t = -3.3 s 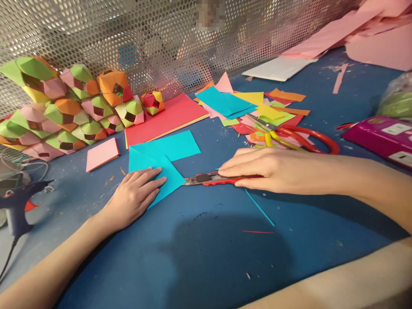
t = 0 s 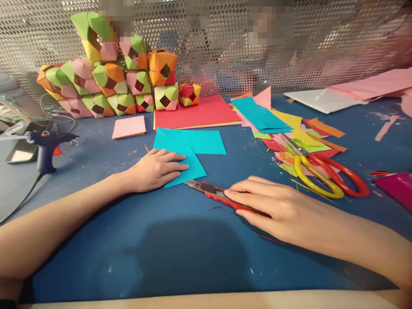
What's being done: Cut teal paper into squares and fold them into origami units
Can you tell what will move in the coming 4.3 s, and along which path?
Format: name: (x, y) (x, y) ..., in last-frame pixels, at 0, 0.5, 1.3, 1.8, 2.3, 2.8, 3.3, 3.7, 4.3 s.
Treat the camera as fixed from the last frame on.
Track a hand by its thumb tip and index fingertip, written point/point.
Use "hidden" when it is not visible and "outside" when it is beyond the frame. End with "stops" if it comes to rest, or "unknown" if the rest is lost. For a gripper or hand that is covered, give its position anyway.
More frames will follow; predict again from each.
red utility knife: (223, 196) (213, 197) (205, 198) (213, 204) (219, 204) stops
teal paper squares: (179, 159) (170, 161) (169, 163) (170, 161) (178, 155) (171, 153) (163, 143) (147, 129) (118, 117)
teal paper rectangle: (195, 142) (195, 142) (195, 142) (195, 142) (195, 142) (182, 136) (182, 138) (174, 134) (178, 144)
left hand: (179, 174)/(186, 169) (180, 175)/(187, 170) (180, 176)/(187, 171) (180, 176)/(187, 170) (181, 186)/(187, 169) (181, 185)/(178, 175) (180, 187)/(178, 175) (160, 150)/(156, 131) (118, 130)/(110, 116)
right hand: (242, 207)/(221, 201) (230, 208)/(210, 201) (220, 207)/(201, 201) (240, 211)/(215, 203) (238, 179)/(224, 174) (193, 151)/(185, 142) (190, 153)/(188, 152) (186, 144)/(180, 136) (192, 150)/(188, 140)

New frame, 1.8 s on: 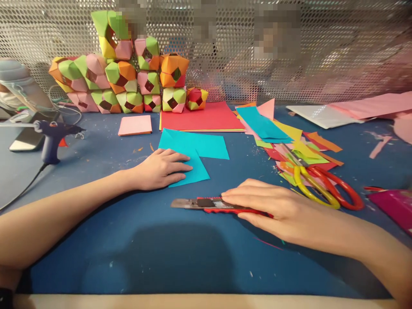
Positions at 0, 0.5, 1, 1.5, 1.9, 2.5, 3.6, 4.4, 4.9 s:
teal paper squares: (183, 158) (192, 153) (187, 150) (177, 140) (169, 125) (131, 113) (139, 87) stops
teal paper rectangle: (199, 144) (199, 144) (188, 137) (188, 138) (180, 134) (183, 144) (181, 158) (177, 138) (175, 149)
left hand: (185, 176)/(192, 171) (186, 186)/(192, 169) (185, 185)/(183, 175) (184, 187)/(183, 175) (168, 148)/(165, 129) (126, 126)/(120, 111) (171, 167)/(178, 171) (152, 127)/(152, 123) (158, 137)/(151, 126)
right hand: (243, 213)/(219, 204) (243, 183)/(229, 177) (199, 153)/(190, 143) (196, 154)/(194, 154) (193, 145)/(187, 137) (198, 152)/(194, 141) (193, 154)/(188, 154) (185, 130)/(186, 131) (183, 140)/(193, 142)

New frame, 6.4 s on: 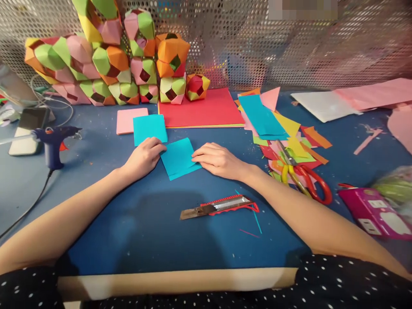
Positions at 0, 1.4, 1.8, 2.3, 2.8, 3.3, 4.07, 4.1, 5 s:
left hand: (159, 151)/(167, 151) (164, 160)/(167, 158) (178, 178)/(176, 178) (177, 176)/(174, 179) (176, 179)/(172, 187) (202, 200)/(198, 176) (203, 212)/(194, 189) (203, 212)/(194, 189) (199, 208)/(199, 182)
right hand: (199, 162)/(192, 164) (207, 165)/(200, 169) (209, 164)/(199, 169) (208, 165)/(199, 170) (207, 168)/(203, 174) (206, 167)/(202, 173) (180, 183)/(161, 169) (179, 182)/(160, 168) (206, 154)/(192, 157)

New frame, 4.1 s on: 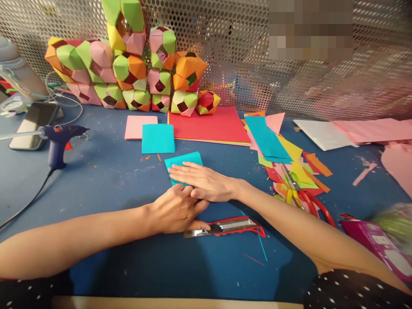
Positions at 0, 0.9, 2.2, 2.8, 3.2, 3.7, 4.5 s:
left hand: (209, 229)/(200, 203) (205, 225)/(205, 196) (180, 181)/(189, 185) (183, 189)/(189, 189) (202, 204)/(192, 189) (206, 216)/(203, 186) (207, 218)/(197, 196)
right hand: (189, 196)/(167, 177) (217, 169)/(202, 170) (219, 180)/(205, 181) (219, 180)/(206, 181) (218, 180)/(205, 181) (216, 179)/(204, 179) (182, 179)/(168, 171)

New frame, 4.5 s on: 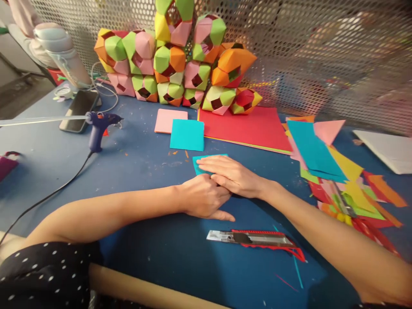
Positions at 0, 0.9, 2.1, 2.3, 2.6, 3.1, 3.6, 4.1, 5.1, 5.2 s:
teal paper rectangle: (209, 167) (212, 168) (219, 168) (216, 164) (214, 162) (210, 165) (212, 170) (211, 169) (209, 174) (209, 175)
left hand: (235, 223)/(222, 197) (232, 219)/(229, 190) (211, 180)/(212, 179) (212, 183)/(215, 185) (220, 175)/(213, 178) (218, 177)/(218, 169) (214, 177)/(215, 161) (213, 175)/(208, 158) (206, 183)/(202, 165) (204, 184)/(199, 165)
right hand: (212, 177)/(196, 168) (221, 176)/(209, 151) (245, 187)/(229, 182) (238, 183)/(230, 182) (226, 166)/(232, 177) (225, 166)/(215, 153) (222, 168)/(211, 153) (216, 171)/(210, 153) (213, 179)/(211, 155) (213, 180)/(211, 156)

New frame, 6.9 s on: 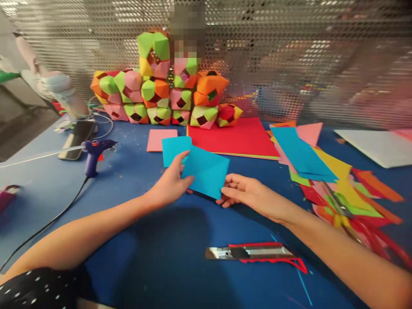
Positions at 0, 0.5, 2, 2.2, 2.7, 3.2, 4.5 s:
red utility knife: (256, 253) (251, 251) (275, 205) (273, 205) (275, 206) (273, 207) (271, 213)
teal paper rectangle: (206, 172) (202, 174) (212, 183) (217, 185) (211, 187) stops
right hand: (218, 188)/(215, 187) (263, 256)/(246, 240) (279, 210)/(264, 198) (279, 212)/(264, 198) (281, 211)/(264, 199) (279, 214)/(261, 201) (274, 220)/(259, 205)

